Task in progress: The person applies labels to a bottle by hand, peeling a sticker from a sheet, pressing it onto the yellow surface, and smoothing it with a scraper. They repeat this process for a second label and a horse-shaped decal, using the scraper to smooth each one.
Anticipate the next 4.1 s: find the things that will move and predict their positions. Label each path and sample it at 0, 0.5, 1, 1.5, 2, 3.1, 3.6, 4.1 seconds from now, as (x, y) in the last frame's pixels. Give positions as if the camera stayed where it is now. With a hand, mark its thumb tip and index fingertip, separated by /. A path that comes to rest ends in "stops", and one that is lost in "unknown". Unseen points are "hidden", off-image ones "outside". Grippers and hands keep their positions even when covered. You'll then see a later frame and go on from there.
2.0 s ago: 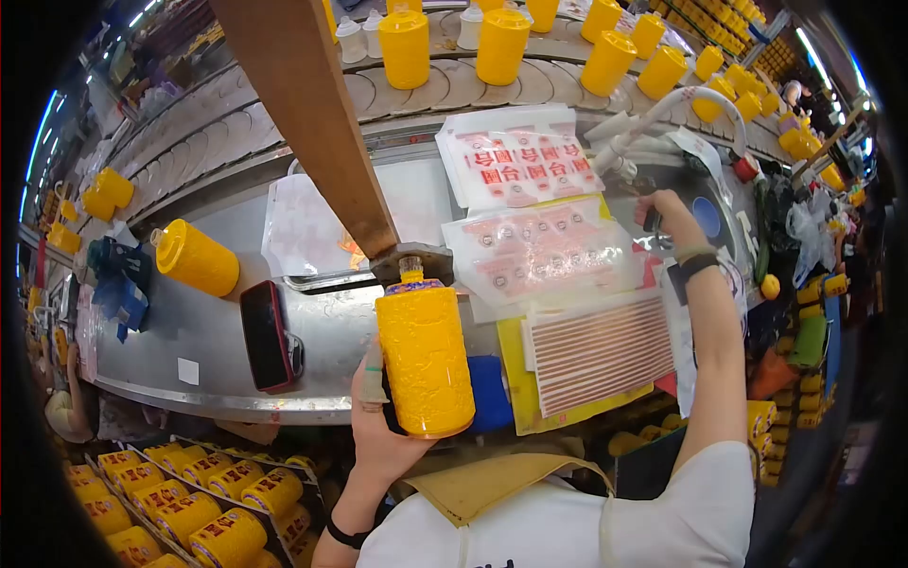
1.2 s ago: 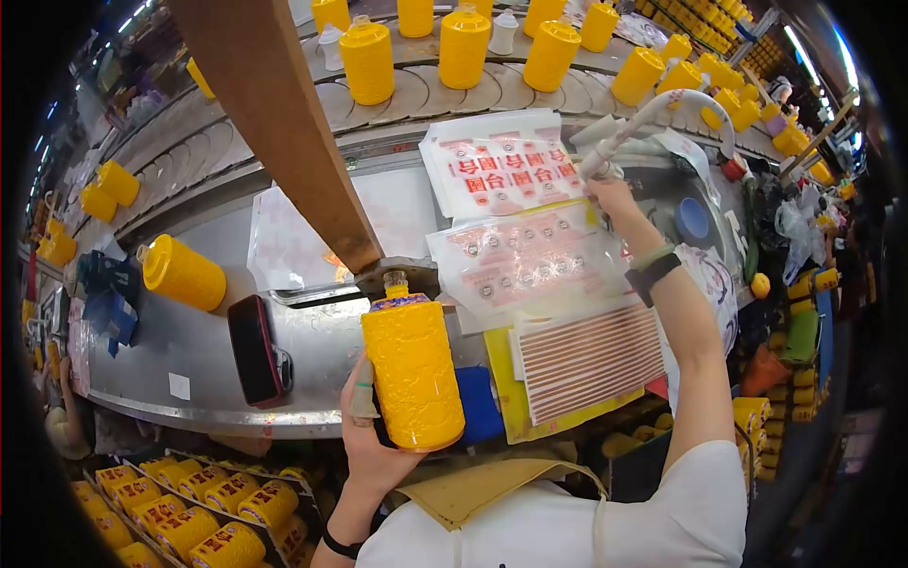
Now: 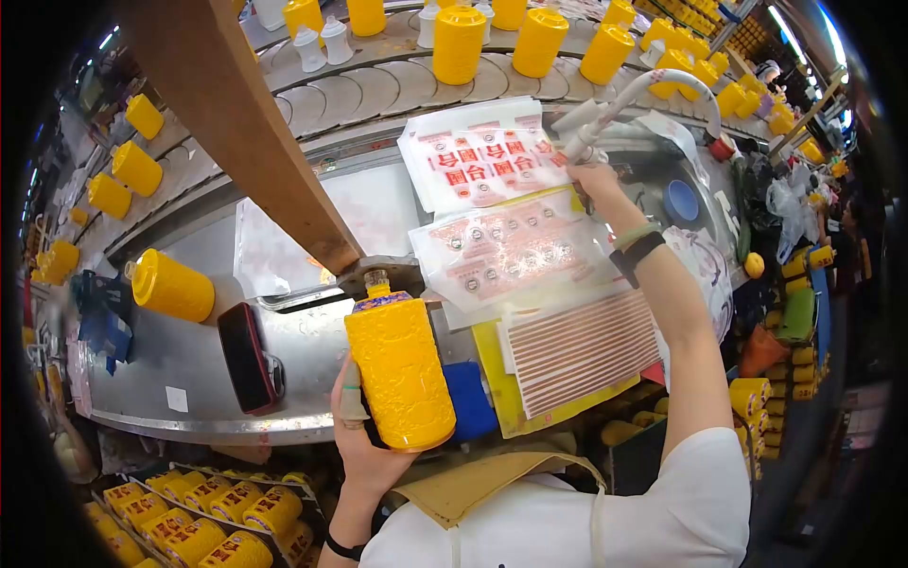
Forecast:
red character label: (550, 156) (604, 213) (552, 213) (393, 388) (401, 365) stops
green and black scraper: (585, 200) (562, 220) (518, 257) (424, 335) (436, 292) (459, 338) stops
left hand: (442, 426)/(358, 357) (441, 427)/(357, 360) (435, 430)/(356, 362) (397, 405)/(345, 332) (410, 388)/(367, 321) (374, 351)/(358, 309) stops
right hand: (562, 165)/(567, 174) (617, 210)/(631, 202) (568, 205)/(562, 195) (397, 353)/(382, 346) (379, 312)/(402, 294) (410, 342)/(412, 295) (405, 348)/(413, 296) (401, 348)/(410, 295)

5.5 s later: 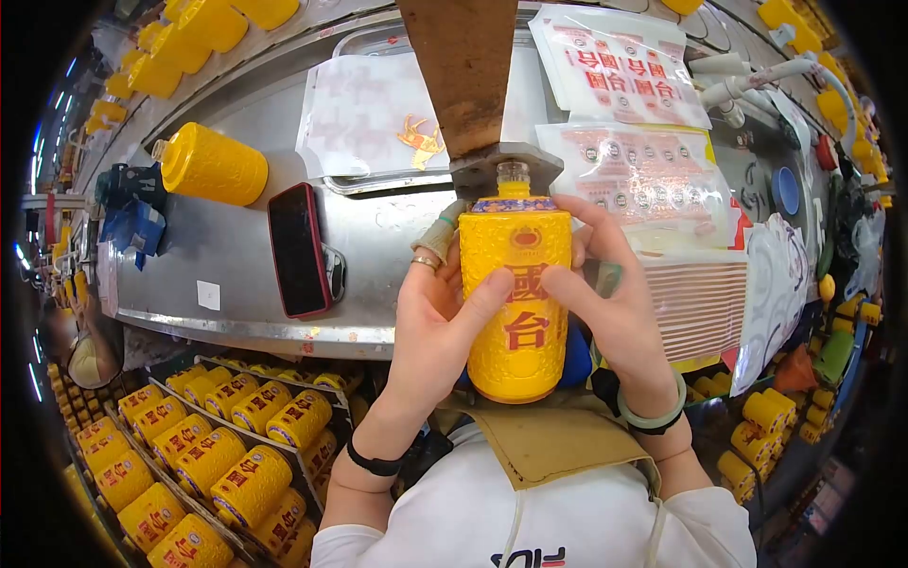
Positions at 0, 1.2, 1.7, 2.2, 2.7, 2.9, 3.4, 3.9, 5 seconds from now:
green and black scraper: (606, 278) (516, 165) (601, 269) (600, 271) (601, 306) (599, 308) (604, 287) (600, 283) (599, 305)
left hand: (508, 276)/(476, 210) (531, 291)/(479, 209) (509, 272)/(470, 201) (513, 274)/(470, 201) (506, 315)/(466, 230) (511, 320)/(469, 231) (517, 290)/(470, 209) (514, 283)/(473, 206) (508, 320)/(470, 233)
right hand: (539, 276)/(556, 207) (562, 173)/(530, 146) (545, 276)/(555, 209) (543, 277)/(555, 207) (545, 317)/(570, 229) (538, 325)/(569, 232) (546, 292)/(572, 215) (541, 285)/(564, 213) (540, 318)/(566, 232)

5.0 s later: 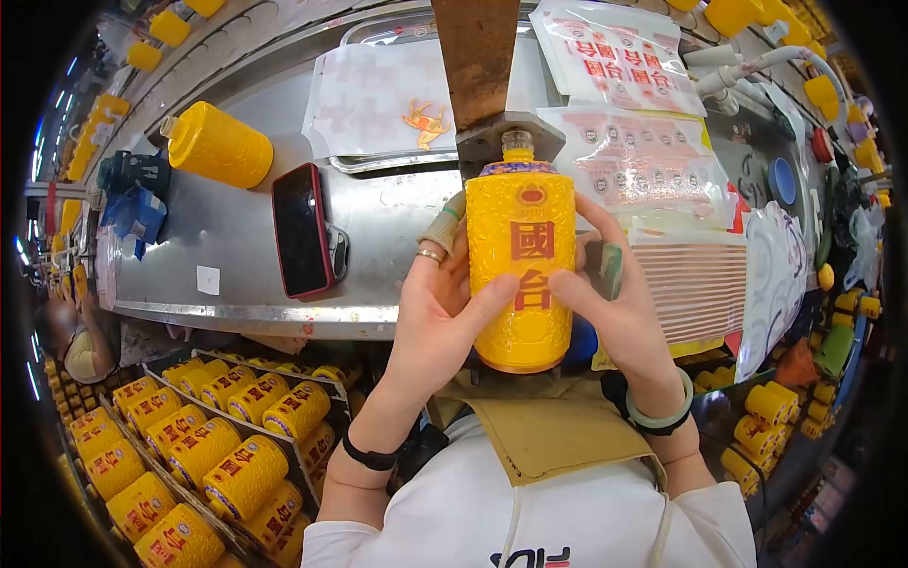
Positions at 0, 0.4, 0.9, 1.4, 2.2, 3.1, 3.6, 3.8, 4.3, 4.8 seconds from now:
green and black scraper: (604, 268) (604, 270) (605, 269) (598, 230) (621, 242) (529, 209) (532, 369) (553, 260) (614, 253) (549, 333)
left hand: (516, 279)/(476, 198) (509, 278)/(470, 197) (522, 293)/(472, 201) (543, 301)/(481, 199) (533, 294)/(481, 202) (532, 292)/(478, 207) (404, 256)/(429, 204) (412, 258)/(441, 204) (535, 284)/(476, 197) (449, 258)/(459, 200)
right hand: (547, 280)/(569, 200) (547, 282)/(570, 201) (546, 284)/(571, 199) (614, 233)/(604, 177) (627, 237)/(651, 186) (554, 208)/(518, 165) (550, 398)/(512, 397) (575, 316)/(553, 298) (619, 252)/(631, 206) (566, 340)/(552, 316)

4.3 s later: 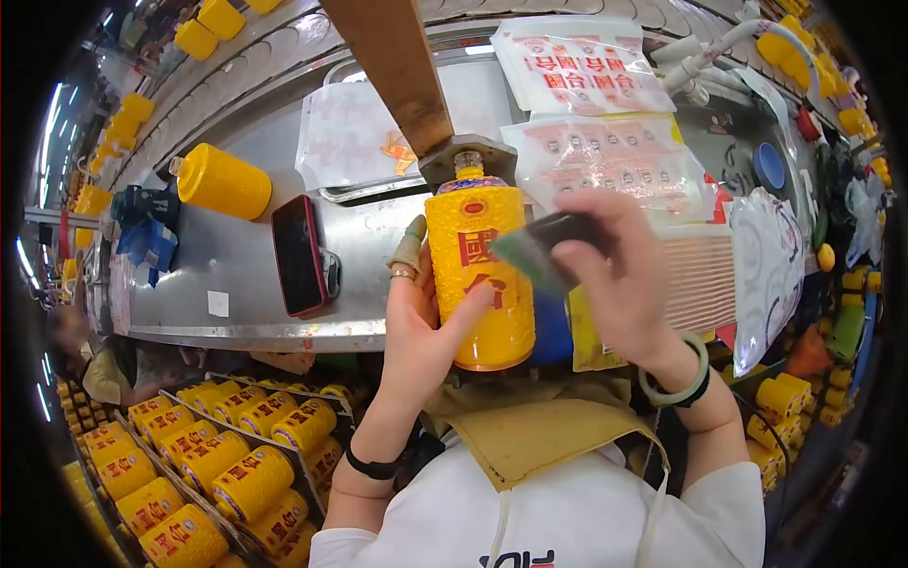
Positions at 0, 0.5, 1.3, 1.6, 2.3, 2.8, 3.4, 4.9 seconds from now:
yellow embossed bottle: (480, 273) (479, 272) (472, 266) (468, 262) (451, 266) (458, 273) (472, 274) (471, 274)
red character label: (481, 264) (480, 264) (480, 264) (478, 262) (461, 260) (466, 261) (478, 265) (476, 264)
green and black scraper: (549, 250) (492, 327) (545, 213) (543, 210) (444, 174) (479, 259) (551, 269) (494, 281)
left hand: (485, 286)/(433, 214) (402, 266)/(420, 218) (462, 208)/(450, 174) (461, 206)/(449, 171) (364, 227)/(397, 196) (387, 245)/(417, 216) (474, 292)/(444, 227) (369, 277)/(408, 231)
right hand: (555, 249)/(560, 205) (514, 334)/(488, 310) (492, 213)/(503, 185) (489, 213)/(499, 188) (470, 192)/(457, 158) (509, 298)/(482, 283) (499, 283)/(527, 233) (525, 330)/(495, 313)

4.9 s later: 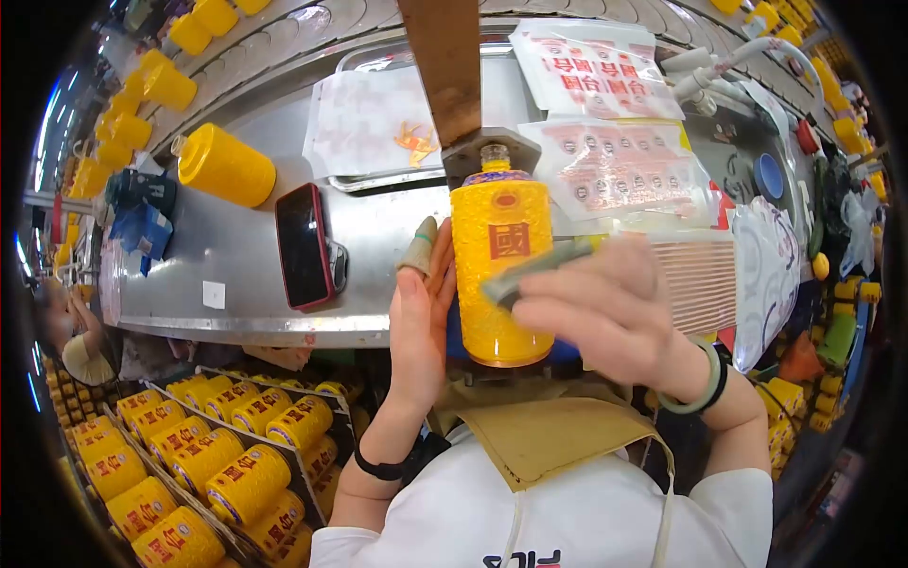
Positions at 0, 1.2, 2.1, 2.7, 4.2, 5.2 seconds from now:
green and black scraper: (531, 274) (566, 257) (508, 178) (580, 163) (617, 235) (577, 229)
left hand: (394, 267)/(429, 223) (548, 352)/(551, 289) (443, 359)/(430, 232) (562, 331)/(493, 229) (570, 354)/(532, 261) (482, 218)/(463, 183)
right hand: (559, 324)/(534, 305) (594, 259)/(582, 241) (540, 191)/(527, 152) (590, 158)/(586, 116) (598, 190)/(578, 169) (524, 228)/(537, 182)

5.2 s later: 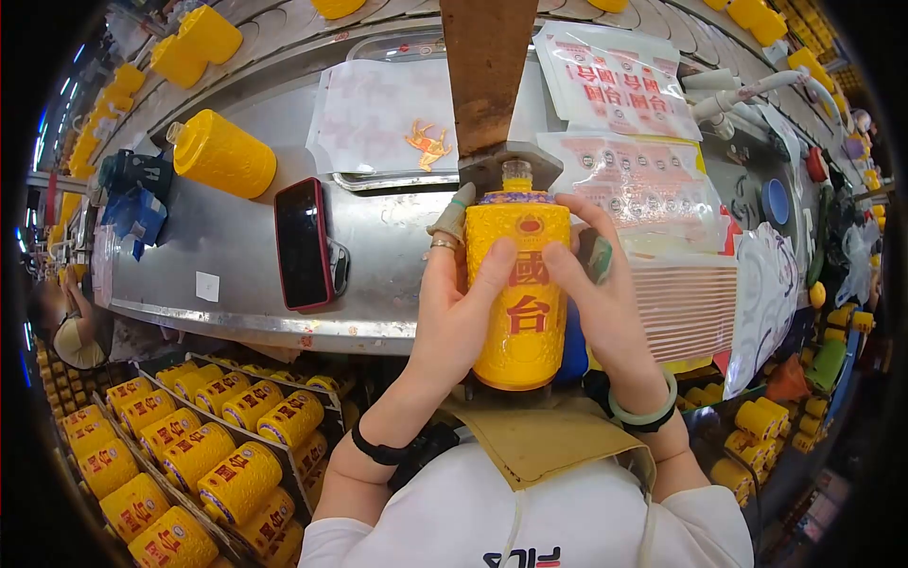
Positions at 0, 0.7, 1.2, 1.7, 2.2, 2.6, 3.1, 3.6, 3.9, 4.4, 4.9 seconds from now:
green and black scraper: (597, 258) (528, 193) (591, 268) (590, 169) (684, 303) (674, 317) (676, 337) (665, 347) (683, 337) (720, 262) (735, 218)
left hand: (503, 242)/(481, 197) (347, 247)/(412, 205) (350, 266)/(419, 219) (373, 287)/(436, 235) (360, 242)/(387, 204) (410, 186)/(388, 137) (409, 185)/(419, 177) (406, 140)/(411, 137) (379, 144)/(402, 131) (386, 224)/(397, 163) (404, 240)/(403, 180)
right hand: (544, 254)/(559, 203) (543, 205)/(528, 172) (596, 270)/(605, 239) (597, 215)/(602, 174) (691, 298)/(692, 266) (689, 306)/(683, 284) (645, 327)/(650, 310) (639, 332)/(636, 327) (657, 328)/(657, 307) (716, 238)/(700, 213) (708, 193)/(709, 189)

